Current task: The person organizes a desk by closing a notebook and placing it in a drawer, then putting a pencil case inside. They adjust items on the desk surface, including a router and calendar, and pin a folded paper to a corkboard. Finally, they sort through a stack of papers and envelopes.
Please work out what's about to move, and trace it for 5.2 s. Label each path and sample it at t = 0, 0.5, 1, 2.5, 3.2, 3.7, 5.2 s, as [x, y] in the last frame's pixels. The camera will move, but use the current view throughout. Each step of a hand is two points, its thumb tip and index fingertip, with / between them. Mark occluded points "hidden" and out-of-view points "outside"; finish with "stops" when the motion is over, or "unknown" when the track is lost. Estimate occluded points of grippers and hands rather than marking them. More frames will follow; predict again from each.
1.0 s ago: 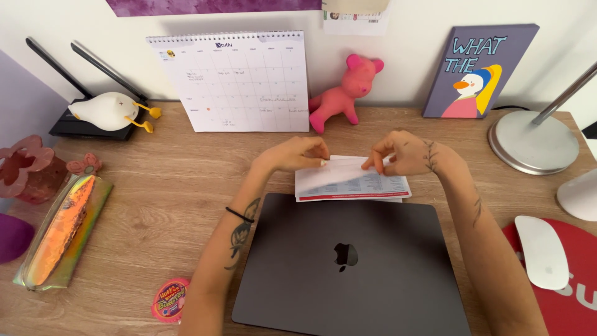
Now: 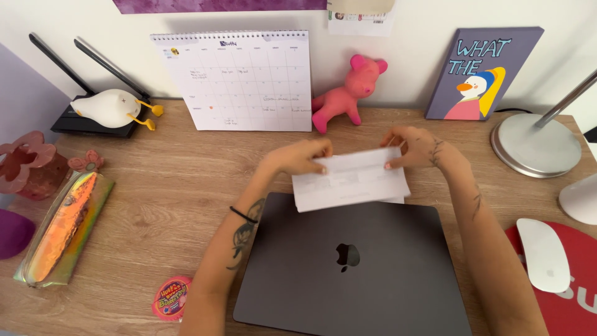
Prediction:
stack of folded printed papers: [351, 179] [344, 130] [340, 139] [343, 140] [346, 141] [352, 136] [264, 168]
small blank white paper: [392, 200] [392, 200] [392, 200] [392, 200] [392, 200] [392, 200] [373, 171]
left hand: [325, 172]/[327, 158] [307, 131]/[318, 111] [342, 172]/[337, 98] [354, 164]/[347, 97] [352, 164]/[349, 96] [349, 161]/[341, 95] [331, 166]/[345, 146]
right hand: [388, 169]/[385, 147] [381, 129]/[381, 112] [368, 119]/[370, 116] [350, 138]/[345, 127] [354, 149]/[350, 125] [365, 140]/[361, 130] [376, 157]/[373, 143]

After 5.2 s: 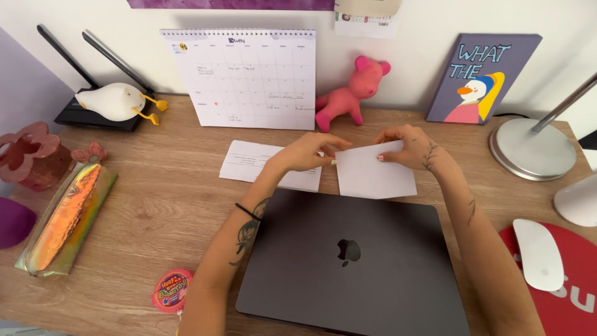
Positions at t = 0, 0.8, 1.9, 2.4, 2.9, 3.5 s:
stack of folded printed papers: [269, 165] [269, 168] outside outside outside outside
left hand: [334, 165]/[349, 146] [289, 182]/[286, 145] [58, 305]/[44, 273] outside [99, 318]/[86, 299] [88, 269]/[75, 260]
right hand: [378, 157]/[375, 144] [373, 166]/[367, 139] outside/[156, 332] outside outside/[166, 335] [169, 335]/[179, 306]

